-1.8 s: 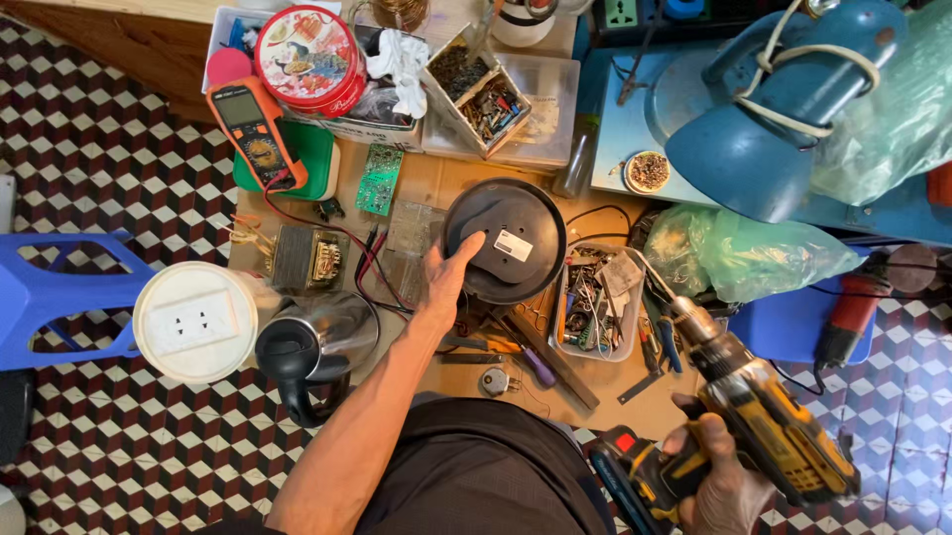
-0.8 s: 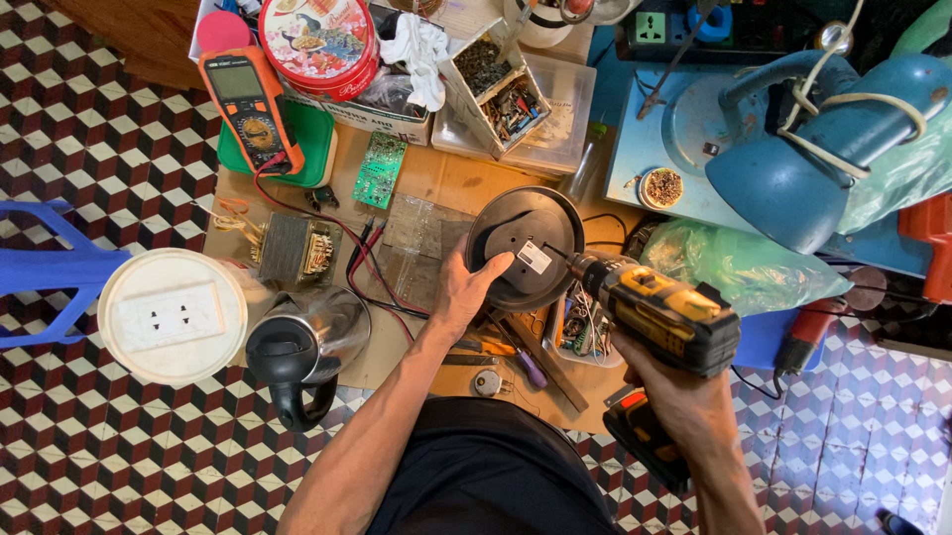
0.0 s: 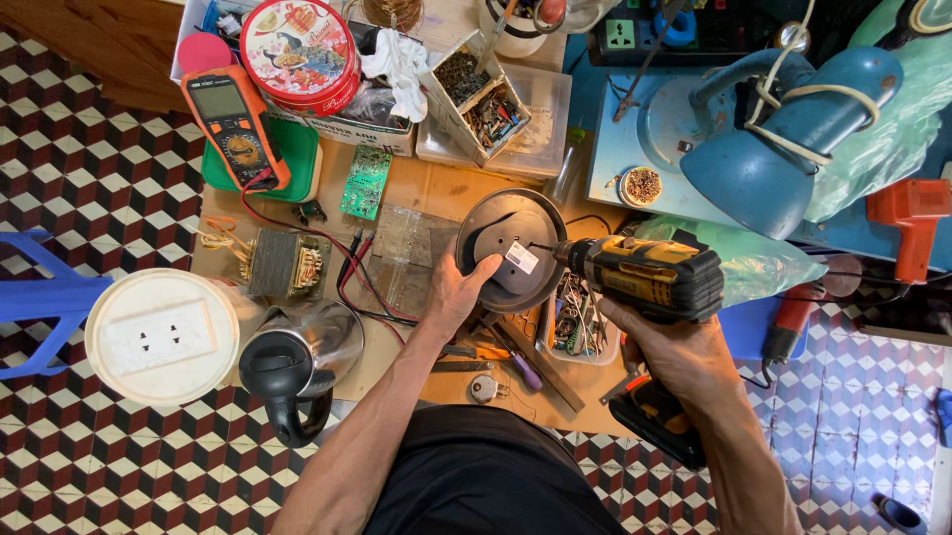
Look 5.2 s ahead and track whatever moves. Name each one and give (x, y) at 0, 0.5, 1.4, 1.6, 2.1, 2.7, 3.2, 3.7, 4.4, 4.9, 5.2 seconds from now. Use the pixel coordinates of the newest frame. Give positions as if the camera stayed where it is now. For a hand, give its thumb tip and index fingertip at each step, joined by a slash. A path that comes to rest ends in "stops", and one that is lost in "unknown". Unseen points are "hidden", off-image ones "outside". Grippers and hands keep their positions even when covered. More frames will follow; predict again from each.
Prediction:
yellow and black cordless drill: (646, 278) (651, 277) (652, 313) (650, 318) (657, 320) (659, 325) (674, 329) (658, 317) (628, 275) (614, 268) (620, 269)
left hand: (497, 258)/(486, 233) (498, 257)/(485, 230) (499, 255)/(486, 235) (497, 254)/(481, 238) (506, 273)/(499, 244) (396, 228)/(402, 236) (407, 245)/(411, 249) (409, 254)/(418, 254) (515, 253)/(492, 235) (513, 260)/(495, 245) (512, 259)/(494, 244)
right hand: (604, 307)/(606, 293) (606, 305)/(615, 294) (601, 340)/(614, 338) (598, 343)/(609, 339) (604, 346)/(610, 341) (611, 348)/(613, 339) (621, 350)/(630, 322) (607, 341)/(614, 333) (581, 307)/(595, 301) (570, 302)/(571, 267) (575, 306)/(584, 278)

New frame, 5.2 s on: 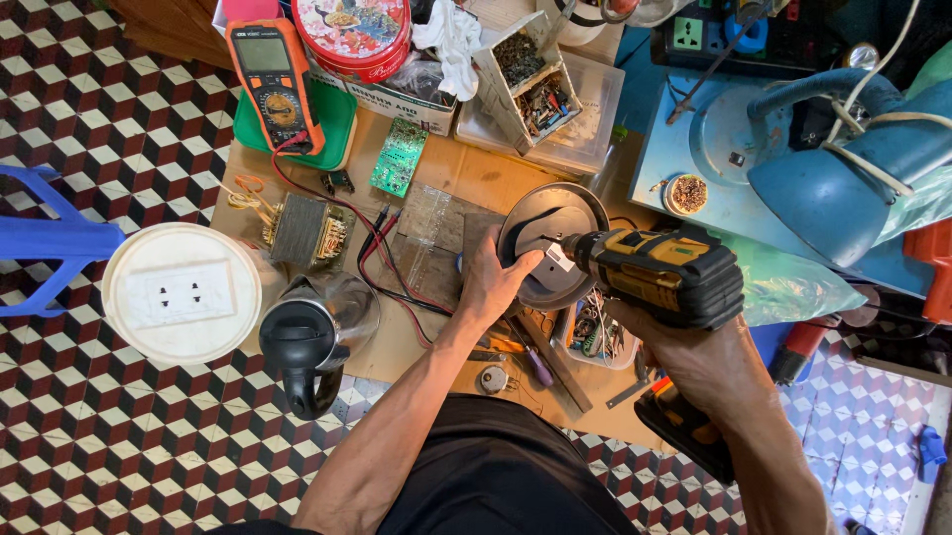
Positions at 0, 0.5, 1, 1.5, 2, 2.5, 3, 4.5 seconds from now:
yellow and black cordless drill: (659, 278) (665, 276) (664, 278) (705, 304) (730, 319) (718, 346) (700, 350) (644, 334)
left hand: (539, 253)/(520, 235) (539, 251)/(517, 231) (536, 253)/(514, 232) (531, 256)/(497, 207) (484, 219)/(481, 213) (439, 249)/(431, 249) (451, 244)/(442, 245) (525, 265)/(517, 250)
right hand: (609, 310)/(618, 282) (613, 304)/(619, 285) (614, 308)/(623, 291) (644, 329)/(646, 320) (664, 339)/(661, 338) (660, 359)/(667, 336) (638, 370)/(649, 366) (602, 361)/(614, 349)

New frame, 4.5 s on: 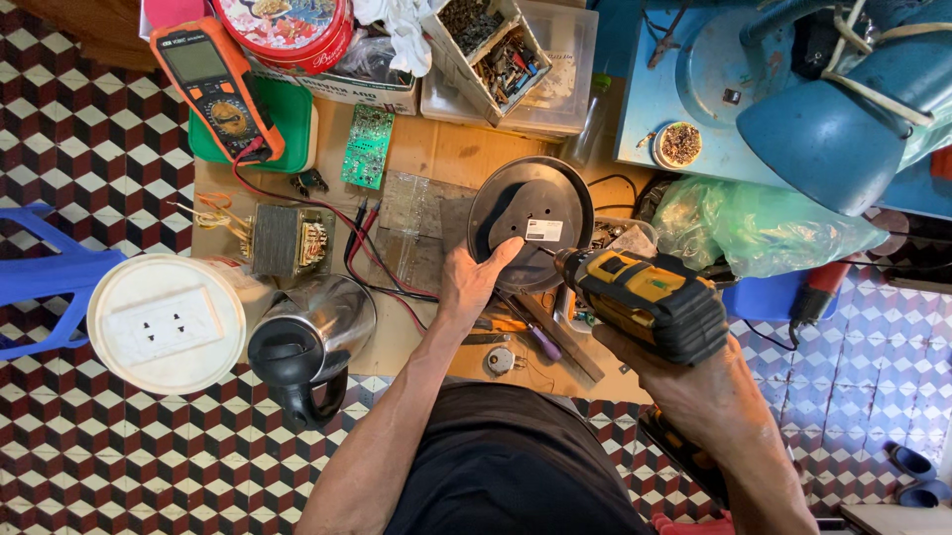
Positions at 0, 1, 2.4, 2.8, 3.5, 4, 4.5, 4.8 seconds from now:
yellow and black cordless drill: (646, 303) (651, 298) (755, 459) (691, 394) (674, 372) (678, 366) (689, 379) (689, 379)
black plastic cover with white label: (533, 226) (529, 223) (512, 208) (492, 185) (474, 189) (469, 187) (455, 189) (455, 190)
left hand: (517, 243)/(508, 227) (512, 238)/(508, 228) (501, 249)/(487, 174) (479, 199)/(465, 173) (432, 189)/(436, 183) (426, 189)/(446, 191) (419, 196)/(443, 198) (420, 199)/(438, 196)
right hand: (603, 337)/(616, 321) (599, 325)/(620, 307) (739, 438)/(739, 423) (704, 379)/(676, 358) (625, 358)/(610, 377) (642, 370)/(657, 383) (509, 242)/(533, 196) (511, 234)/(530, 198)

